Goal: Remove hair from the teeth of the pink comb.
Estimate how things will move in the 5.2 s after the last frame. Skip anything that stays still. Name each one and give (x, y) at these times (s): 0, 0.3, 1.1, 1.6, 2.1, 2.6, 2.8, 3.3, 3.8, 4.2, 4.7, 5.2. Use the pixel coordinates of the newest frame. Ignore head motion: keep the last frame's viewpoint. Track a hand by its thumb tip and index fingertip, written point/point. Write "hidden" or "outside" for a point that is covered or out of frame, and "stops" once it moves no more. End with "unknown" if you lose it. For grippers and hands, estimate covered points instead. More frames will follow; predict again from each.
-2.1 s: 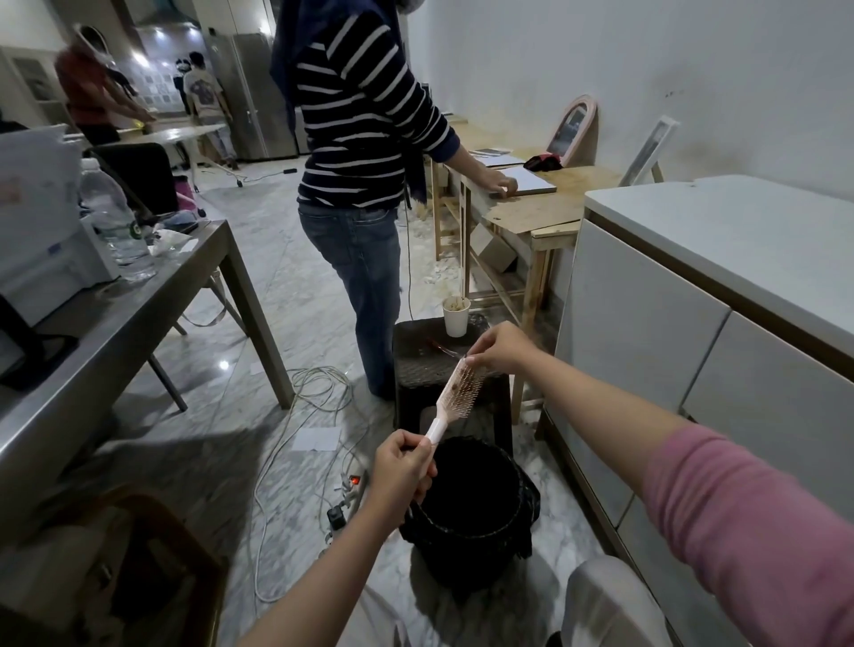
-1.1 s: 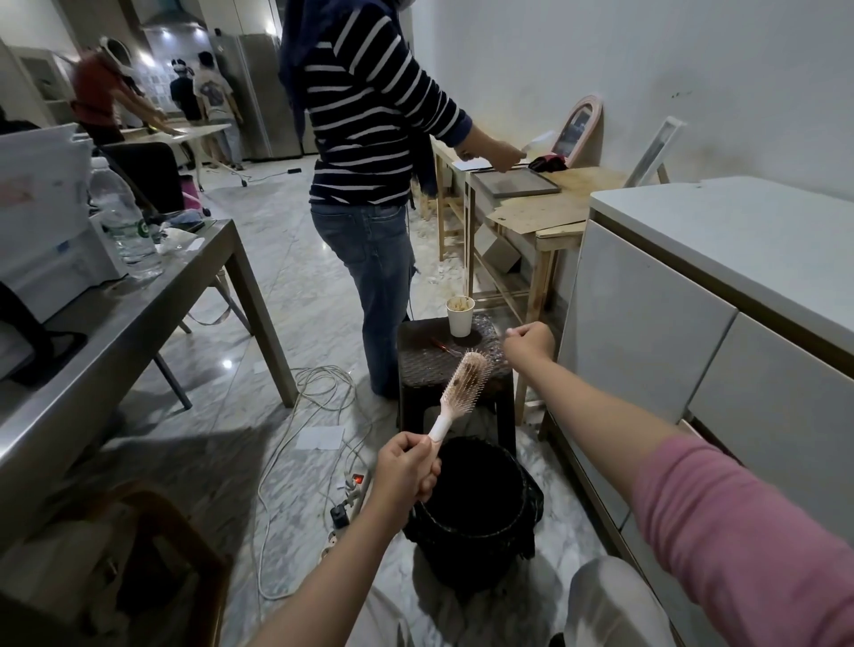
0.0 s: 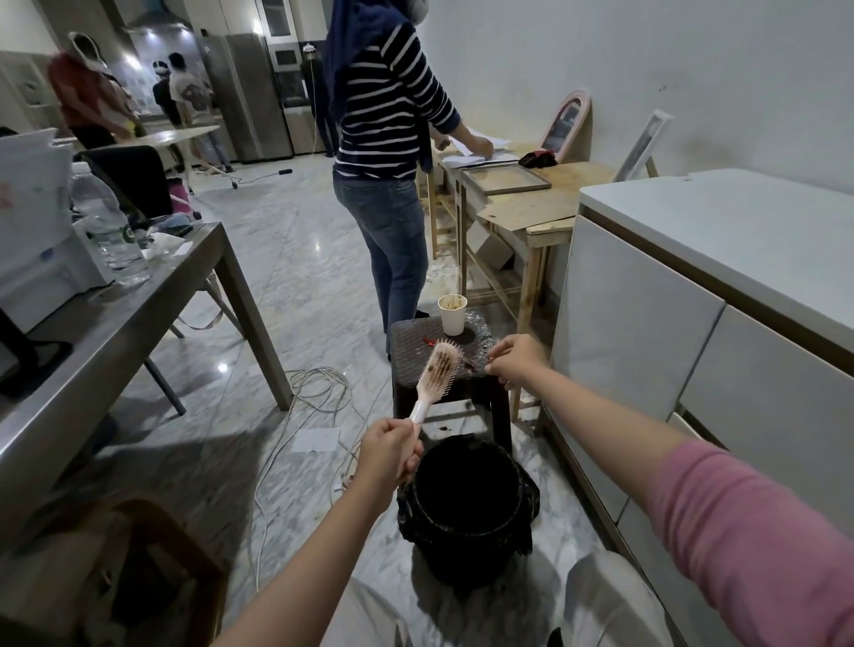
pink hairbrush comb: (432, 383) (445, 382) (417, 395) (374, 408) (402, 392) (432, 378) (433, 376) (440, 384) (377, 425) (390, 402) (409, 377) (438, 372)
left hand: (409, 425)/(408, 433) (420, 425)/(421, 430) (397, 436)/(403, 442) (369, 445)/(381, 450) (386, 433)/(395, 434) (427, 416)/(424, 426) (432, 415)/(429, 424) (426, 423)/(430, 433) (377, 455)/(390, 461) (386, 435)/(397, 441) (403, 414)/(415, 425) (436, 409)/(437, 417)
right hand: (487, 369)/(489, 362) (465, 336)/(469, 360) (486, 335)/(488, 364) (480, 343)/(487, 365) (478, 385)/(489, 381) (427, 365)/(442, 349) (433, 356)/(444, 347) (463, 348)/(459, 349) (504, 327)/(502, 328) (501, 354)/(492, 342) (481, 357)/(485, 356) (427, 373)/(445, 362)

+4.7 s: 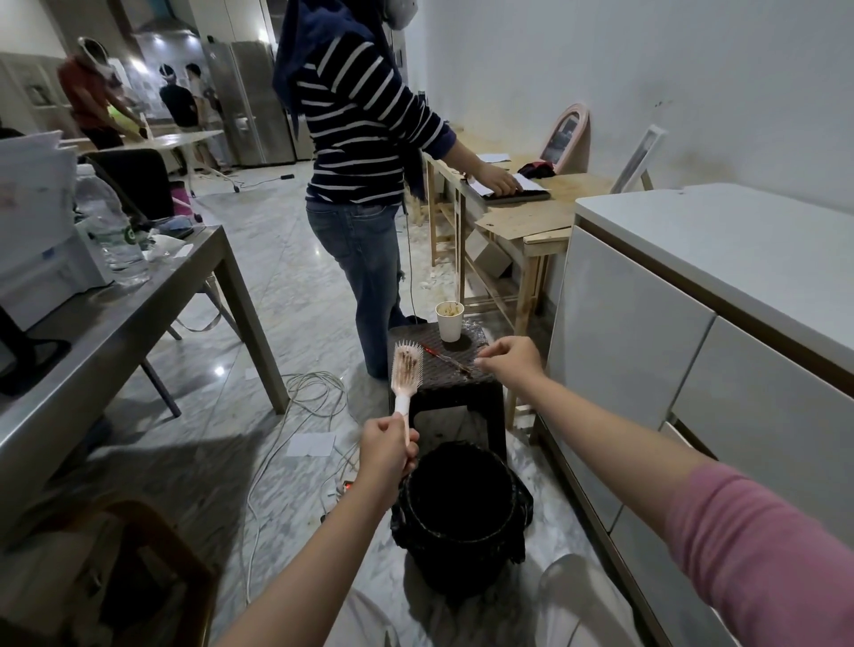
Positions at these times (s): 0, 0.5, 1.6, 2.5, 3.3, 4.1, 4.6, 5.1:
pink hairbrush comb: (404, 382) (432, 377) (426, 370) (411, 376) (440, 363) (438, 366) (402, 388) (415, 372)
left hand: (398, 418)/(409, 429) (430, 413)/(430, 422) (416, 405)/(428, 415) (401, 403)/(412, 413) (424, 390)/(433, 400) (420, 396)/(430, 405) (397, 415)/(410, 423) (401, 400)/(414, 417)
right hand: (476, 363)/(480, 362) (422, 378)/(440, 368) (445, 359)/(446, 356) (481, 369)/(474, 363) (471, 361)/(463, 337) (480, 321)/(480, 348) (476, 328)/(474, 351) (479, 374)/(481, 370)

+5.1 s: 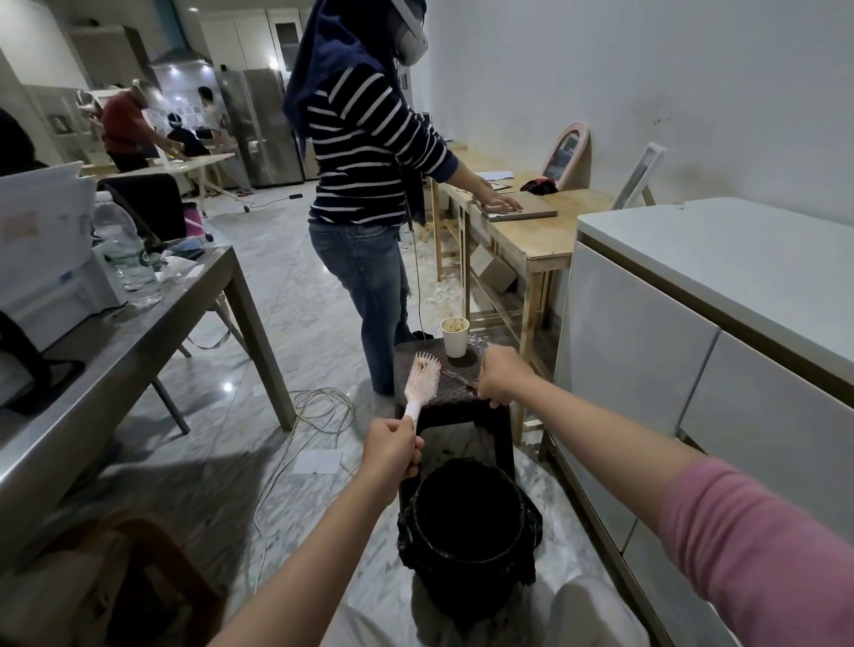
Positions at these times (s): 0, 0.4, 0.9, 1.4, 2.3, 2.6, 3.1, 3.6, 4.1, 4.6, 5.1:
pink hairbrush comb: (419, 390) (441, 392) (447, 387) (445, 409) (418, 404) (423, 402) (427, 393) (422, 391) (401, 418) (387, 403) (407, 398)
left hand: (406, 418)/(419, 435) (432, 421)/(430, 432) (435, 420)/(434, 427) (427, 439)/(429, 450) (403, 436)/(412, 448) (407, 435)/(414, 445) (424, 426)/(425, 435) (415, 427)/(418, 435) (391, 450)/(399, 464) (375, 439)/(380, 448) (395, 437)/(400, 445)
right hand: (483, 391)/(485, 387) (438, 365)/(455, 349) (458, 352)/(460, 355) (489, 341)/(487, 340) (484, 388)/(465, 376) (469, 375)/(473, 373) (420, 395)/(428, 380) (429, 374)/(428, 373) (460, 366)/(457, 367) (468, 378)/(454, 363) (411, 385)/(442, 360)

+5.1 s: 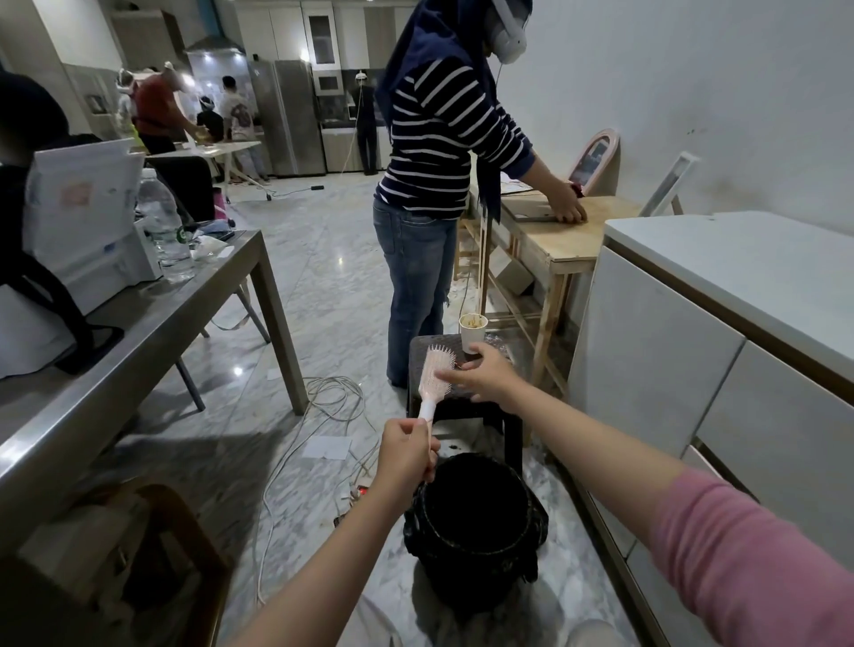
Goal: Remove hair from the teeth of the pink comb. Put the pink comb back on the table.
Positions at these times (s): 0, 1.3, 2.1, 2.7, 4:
pink hairbrush comb: (432, 384) (450, 393) (432, 314) (460, 265) outside
left hand: (418, 420)/(422, 429) (433, 429)/(438, 433) (423, 339)/(426, 349) (435, 290)/(445, 300) outside
right hand: (436, 372)/(465, 351) (459, 358)/(465, 371) (488, 294)/(487, 297) (476, 257)/(487, 268) outside

